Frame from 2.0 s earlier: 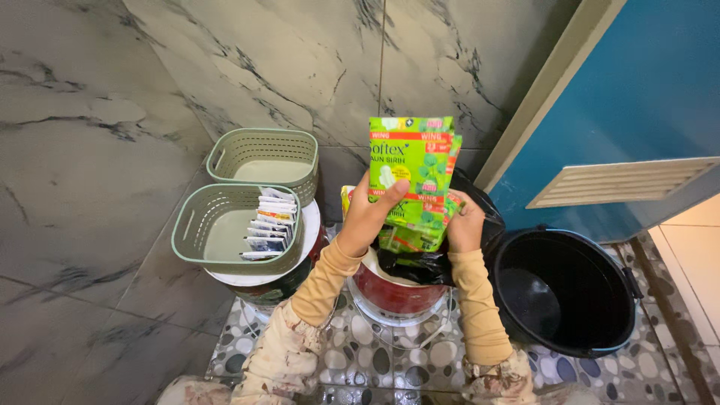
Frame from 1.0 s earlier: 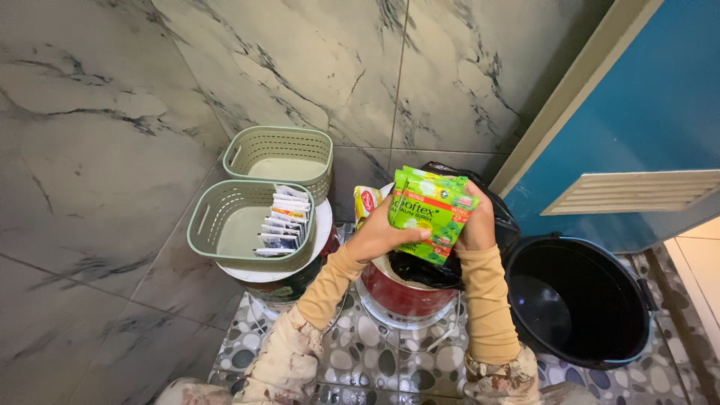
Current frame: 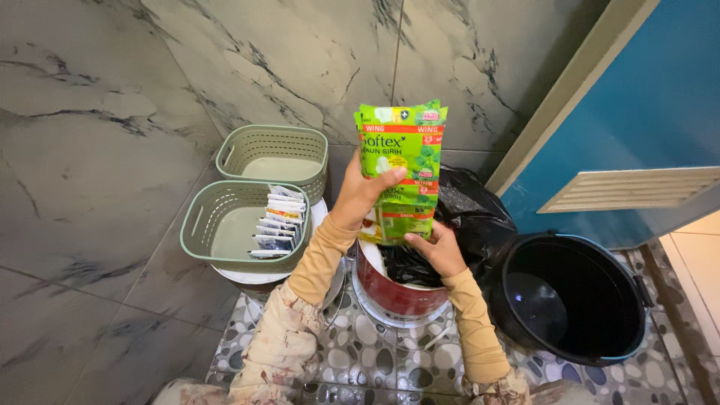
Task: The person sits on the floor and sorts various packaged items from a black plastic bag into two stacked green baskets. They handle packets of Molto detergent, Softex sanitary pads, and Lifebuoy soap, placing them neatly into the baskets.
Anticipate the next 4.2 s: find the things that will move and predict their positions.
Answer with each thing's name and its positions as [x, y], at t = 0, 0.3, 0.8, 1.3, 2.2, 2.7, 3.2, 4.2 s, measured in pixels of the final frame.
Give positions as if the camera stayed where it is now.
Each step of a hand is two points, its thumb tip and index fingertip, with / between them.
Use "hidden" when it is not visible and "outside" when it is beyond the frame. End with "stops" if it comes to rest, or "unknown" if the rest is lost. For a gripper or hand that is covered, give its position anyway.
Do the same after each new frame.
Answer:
bunch of green Softex pad packets: [401, 171] [397, 184] [360, 189] [278, 183] [222, 192] [225, 202] [232, 216] [230, 217]
left hand: [398, 171]/[392, 145] [387, 194]/[390, 173] [348, 204]/[346, 177] [252, 210]/[241, 165] [208, 218]/[183, 174] [214, 221]/[173, 173] [222, 234]/[203, 183] [226, 246]/[208, 194]
right hand: [410, 237]/[409, 222] [426, 216]/[430, 196] [401, 184]/[402, 155] [271, 198]/[312, 141] [207, 212]/[227, 148] [219, 218]/[222, 164] [221, 212]/[213, 184] [219, 220]/[211, 194]

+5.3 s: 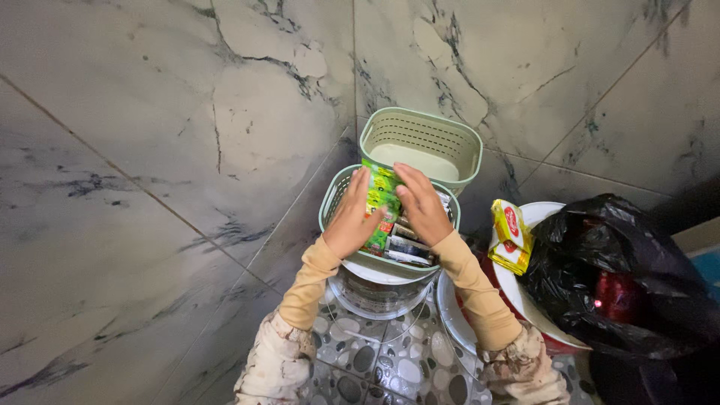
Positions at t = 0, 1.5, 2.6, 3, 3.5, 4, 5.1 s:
bunch of green Softex pad packets: [380, 202] [393, 213] stops
yellow Lifebuoy soap packets: [510, 236] [510, 239] [555, 217] [635, 245] [657, 253] [645, 264] [645, 262]
left hand: [383, 210]/[364, 169] [509, 226]/[512, 214] [593, 223]/[605, 212] [654, 217]/[673, 251] [662, 230]/[665, 263] outside outside
right hand: [400, 190]/[395, 169] [549, 226]/[548, 209] [611, 239]/[601, 222] outside outside outside [671, 302]/[664, 287]

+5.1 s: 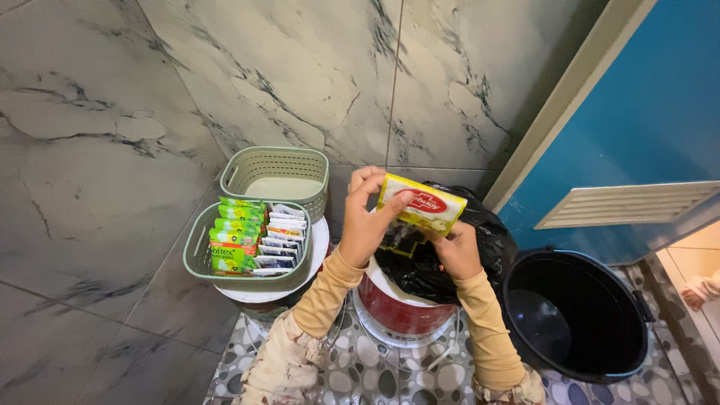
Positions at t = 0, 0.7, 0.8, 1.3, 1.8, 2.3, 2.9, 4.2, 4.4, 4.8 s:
yellow Lifebuoy soap packets: [421, 207] [420, 211] [423, 214] [420, 223] [419, 227] [414, 215] [407, 212] [415, 225] [415, 224] [408, 219]
left hand: [405, 197]/[397, 185] [403, 193]/[403, 187] [407, 198]/[405, 191] [416, 219]/[402, 210] [415, 224]/[393, 199] [411, 201]/[403, 194] [405, 194]/[397, 186] [411, 220]/[395, 207] [412, 219]/[394, 204] [400, 215]/[380, 194]
right hand: [423, 227]/[420, 218] [431, 228]/[424, 218] [432, 225]/[427, 216] [441, 216]/[436, 203] [448, 216]/[435, 204] [469, 209]/[424, 200] [413, 248]/[408, 230] [444, 214]/[432, 201] [450, 213]/[433, 203] [433, 220]/[432, 191]

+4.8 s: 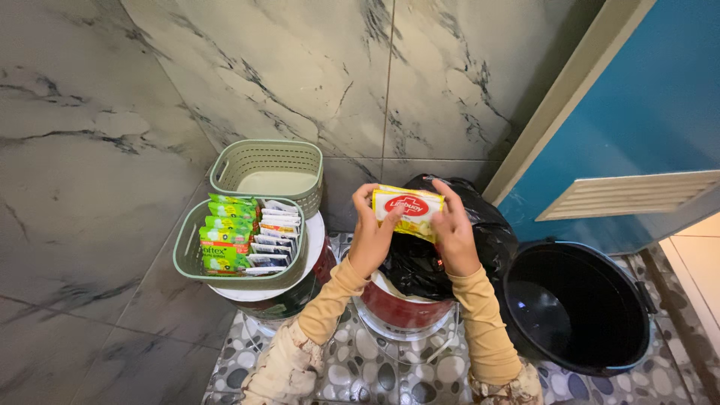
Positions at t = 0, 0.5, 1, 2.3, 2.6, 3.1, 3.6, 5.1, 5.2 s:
yellow Lifebuoy soap packets: [407, 211] [383, 210] [339, 212] [212, 257] [218, 265] [231, 273] [227, 272] [233, 272] [233, 272]
left hand: [399, 208]/[378, 186] [359, 217]/[348, 181] [312, 223]/[296, 185] [180, 272]/[175, 233] [192, 273]/[196, 248] [212, 273]/[218, 264] [200, 260]/[206, 259] [183, 239]/[189, 225] [174, 236]/[186, 218]
right hand: [433, 213]/[432, 182] [391, 218]/[403, 183] [341, 222]/[351, 187] [211, 268]/[215, 242] [211, 273]/[215, 250] [216, 280]/[215, 266] [227, 273]/[218, 265] [246, 223]/[241, 215] [257, 213]/[252, 207]

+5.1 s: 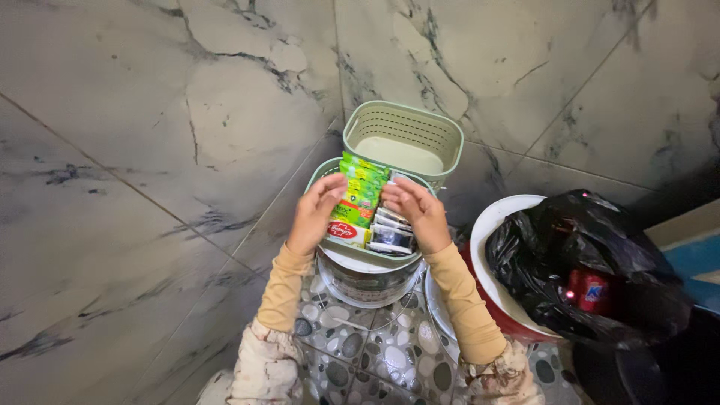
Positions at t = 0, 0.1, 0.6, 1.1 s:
left hand: [336, 189]/[341, 174] [333, 185]/[343, 167] [420, 189]/[438, 169] [545, 220]/[564, 201]
right hand: [405, 194]/[396, 181] [426, 189]/[411, 175] [541, 208]/[507, 184] [685, 263]/[636, 225]

